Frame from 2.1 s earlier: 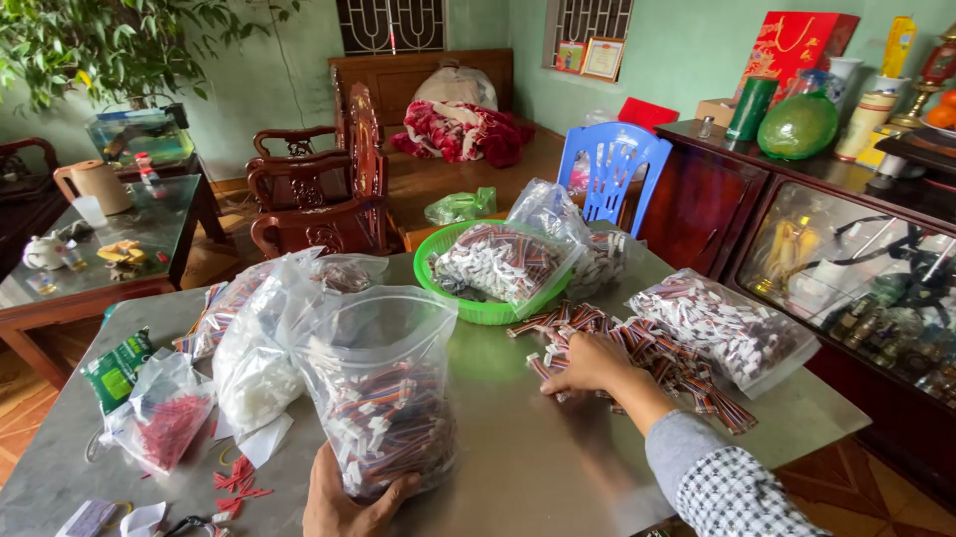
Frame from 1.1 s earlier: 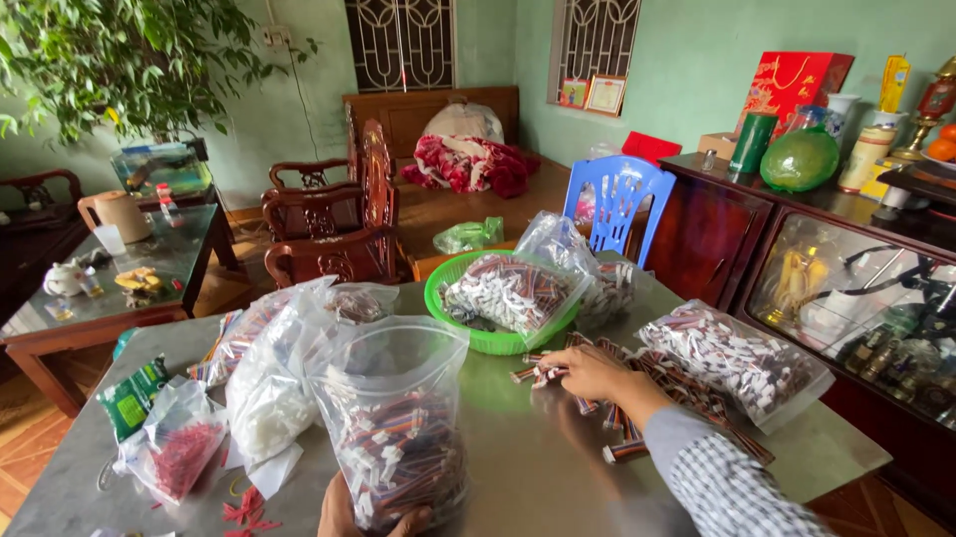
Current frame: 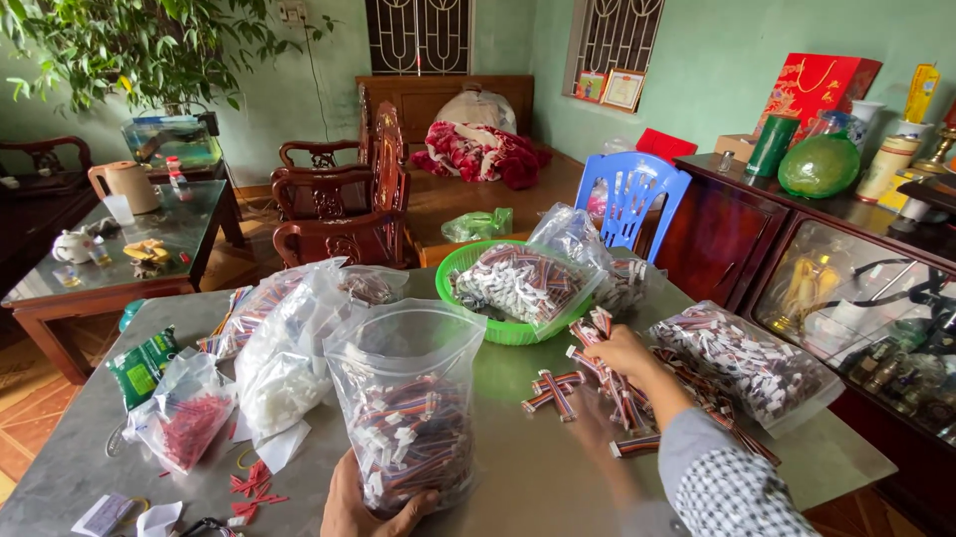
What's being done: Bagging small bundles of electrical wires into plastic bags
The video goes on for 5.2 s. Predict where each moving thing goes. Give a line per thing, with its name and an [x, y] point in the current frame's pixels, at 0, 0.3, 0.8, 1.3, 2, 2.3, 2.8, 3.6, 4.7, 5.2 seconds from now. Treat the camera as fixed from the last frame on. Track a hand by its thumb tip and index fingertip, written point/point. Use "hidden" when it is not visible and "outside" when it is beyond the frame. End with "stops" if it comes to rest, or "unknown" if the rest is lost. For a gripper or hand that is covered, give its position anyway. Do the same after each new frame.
clear zip bag of wires: [408, 410] [405, 408] [407, 410] [409, 402] [412, 407] [412, 407] [412, 407] [412, 407] [419, 427] [416, 431]
bunch of multicolored connector wires: [597, 333] [628, 331] [646, 320] [609, 335] [518, 385] [501, 398] [507, 407] [499, 435] [389, 331] [407, 386]
left hand: [430, 499]/[373, 439] [430, 498]/[372, 440] [430, 496]/[372, 437] [432, 493]/[380, 442] [436, 491]/[369, 454] [437, 487]/[391, 470] [476, 535]/[476, 520] [441, 472]/[332, 453] [432, 493]/[373, 425] [434, 494]/[372, 425]
right hand: [589, 358]/[598, 357] [599, 344]/[600, 333] [622, 302]/[625, 306] [575, 323]/[587, 340] [491, 368]/[499, 375] [469, 380]/[489, 393] [478, 387]/[490, 400] [471, 427]/[469, 420] [394, 378]/[398, 369] [396, 403]/[390, 399]

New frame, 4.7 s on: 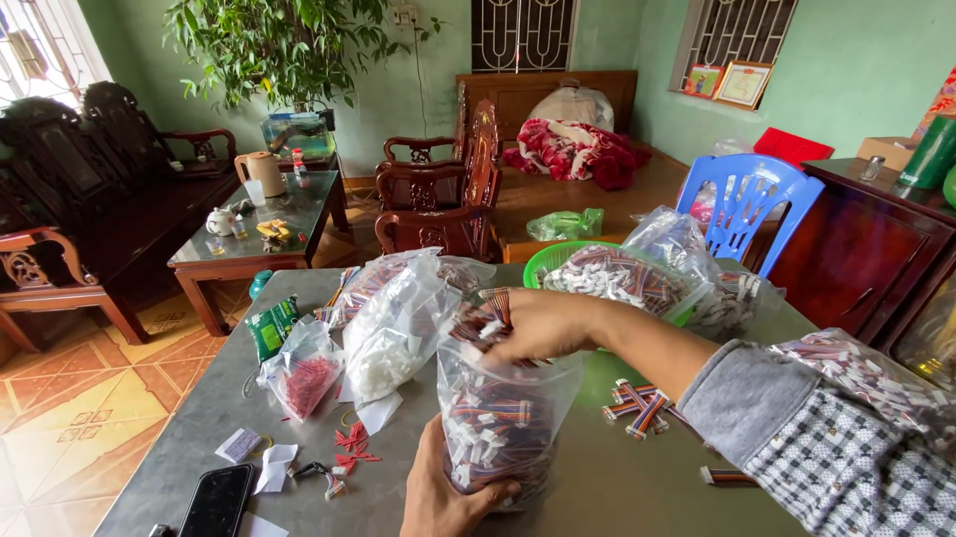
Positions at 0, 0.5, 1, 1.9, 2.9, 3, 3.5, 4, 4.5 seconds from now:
clear zip bag of wires: [503, 418] [501, 421] [509, 413] [494, 417] [490, 404] stops
bunch of multicolored connector wires: [487, 322] [500, 376] hidden hidden hidden hidden hidden hidden hidden
bunch of multicolored connector wires: hidden hidden hidden hidden [617, 401] [600, 382] [749, 400] [721, 374] [716, 369]
right hand: [488, 367]/[493, 359] [490, 391]/[483, 386] [495, 364]/[503, 338] [554, 347]/[542, 368] [636, 421]/[633, 412] [614, 393]/[617, 387] [719, 398]/[788, 412] [697, 411]/[745, 381] [719, 373]/[728, 372]

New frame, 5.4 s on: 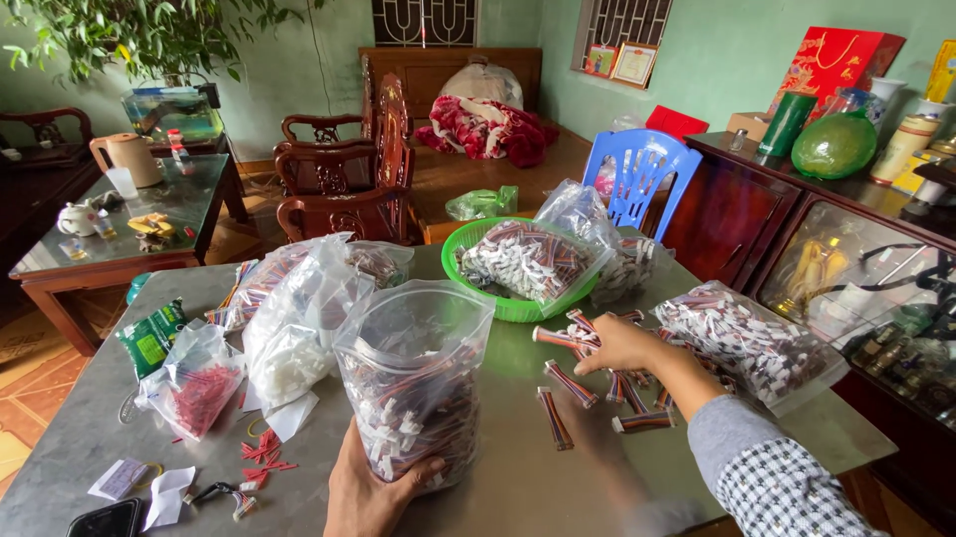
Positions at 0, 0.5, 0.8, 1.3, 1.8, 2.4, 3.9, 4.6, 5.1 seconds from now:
clear zip bag of wires: [414, 388] [414, 386] [414, 386] [415, 388] [417, 385] [436, 392] [422, 385] [420, 388] [422, 393]
bunch of multicolored connector wires: [575, 337] [604, 332] [579, 338] [552, 349] [545, 394] [547, 223] hidden hidden hidden
right hand: [578, 373]/[601, 356] [613, 366]/[629, 344] [565, 382]/[595, 359] [570, 365]/[578, 355] [541, 426]/[574, 396] [525, 231]/[517, 242] [639, 344]/[685, 342] [601, 370]/[636, 328] [611, 370]/[625, 342]

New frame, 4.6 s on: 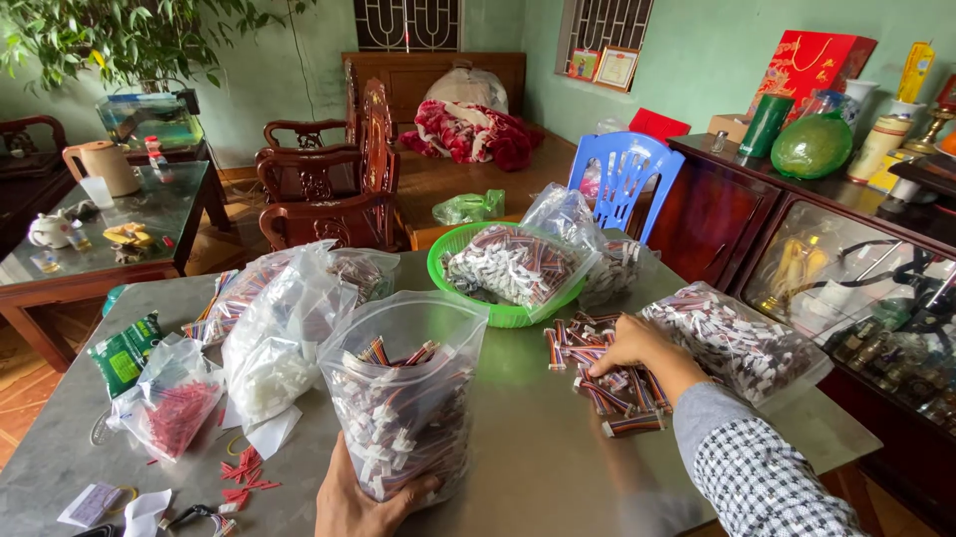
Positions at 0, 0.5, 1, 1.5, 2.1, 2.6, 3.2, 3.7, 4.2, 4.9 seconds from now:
clear zip bag of wires: [403, 400] [405, 405] [405, 403] [405, 400] [406, 400] [411, 401] [419, 403] [424, 415] [424, 411] [398, 408]
bunch of multicolored connector wires: [609, 346] [601, 340] [602, 311] [559, 335] [559, 328] [594, 268] [450, 203] [407, 338] [405, 349] hidden
right hand: [587, 374]/[621, 330] [597, 374]/[611, 345] [615, 320]/[617, 328] [534, 354]/[580, 325] [579, 343]/[574, 342] [575, 276]/[577, 294] [428, 229]/[433, 250] [434, 370]/[414, 356] [408, 373]/[393, 358] [435, 307]/[451, 319]

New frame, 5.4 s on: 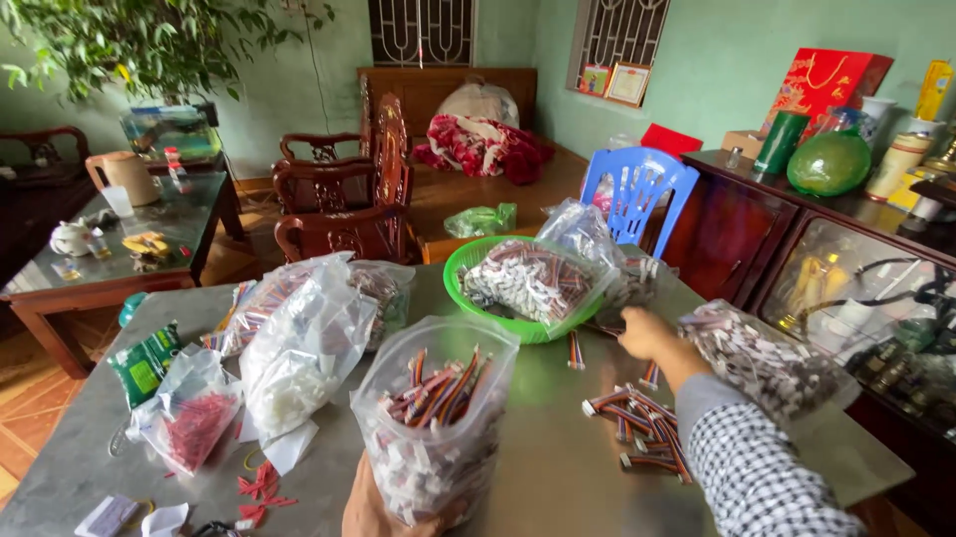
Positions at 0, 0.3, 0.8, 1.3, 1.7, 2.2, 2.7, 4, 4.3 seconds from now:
small bunch of connector wires: [609, 331] [578, 345] [576, 345] [456, 342] hidden hidden hidden hidden hidden
bunch of multicolored connector wires: hidden hidden hidden hidden [706, 396] [640, 382] [636, 377] [663, 341] [667, 323]
left hand: [463, 505]/[394, 414] [454, 509]/[391, 419] [467, 517]/[386, 413] [427, 489]/[400, 420] [465, 516]/[408, 431] [470, 521]/[396, 430] [467, 523]/[442, 427] [462, 518]/[406, 429] [459, 518]/[402, 430]
right hand: [620, 336]/[623, 314] [579, 336]/[596, 346] [600, 359]/[592, 358] [469, 353]/[437, 341] [694, 405]/[704, 387] [656, 386]/[646, 379] [599, 365]/[660, 356] [646, 332]/[637, 329] [643, 323]/[645, 309]

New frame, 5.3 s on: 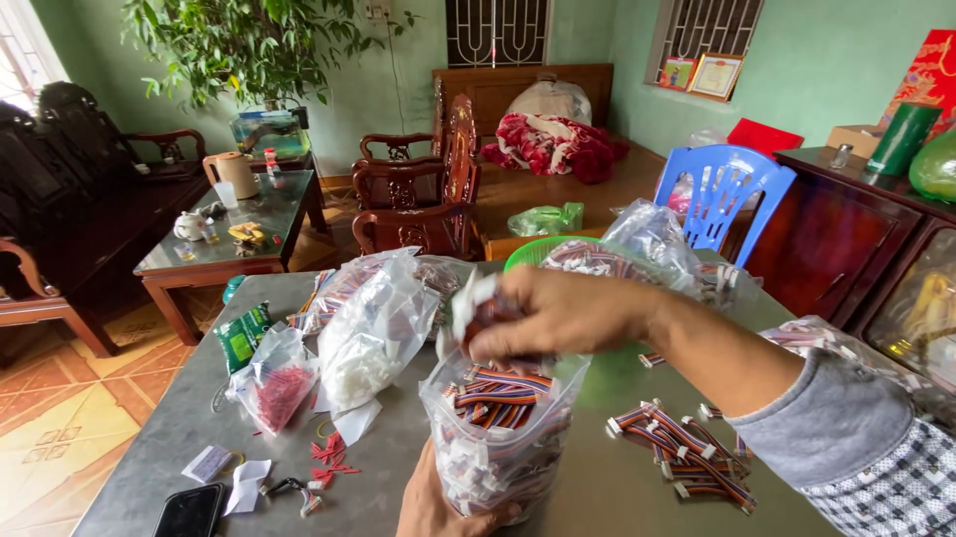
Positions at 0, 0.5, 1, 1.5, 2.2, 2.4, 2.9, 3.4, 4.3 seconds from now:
clear zip bag of wires: [500, 433] [495, 437] [500, 423] [486, 416] [486, 417] [486, 417] [489, 417] [490, 415] [484, 410]
bunch of multicolored connector wires: [485, 313] [479, 381] hidden hidden hidden hidden hidden hidden hidden
small bunch of connector wires: hidden hidden [660, 356] [751, 384] [758, 377] [722, 388] [699, 377] [637, 385] [701, 397]
right hand: [471, 354]/[453, 359] [485, 426]/[462, 387] [683, 356]/[659, 329] [737, 400]/[779, 408] [757, 384]/[774, 405] [691, 401]/[744, 391] [708, 395]/[716, 387] [638, 424]/[640, 408] [694, 466]/[704, 385]

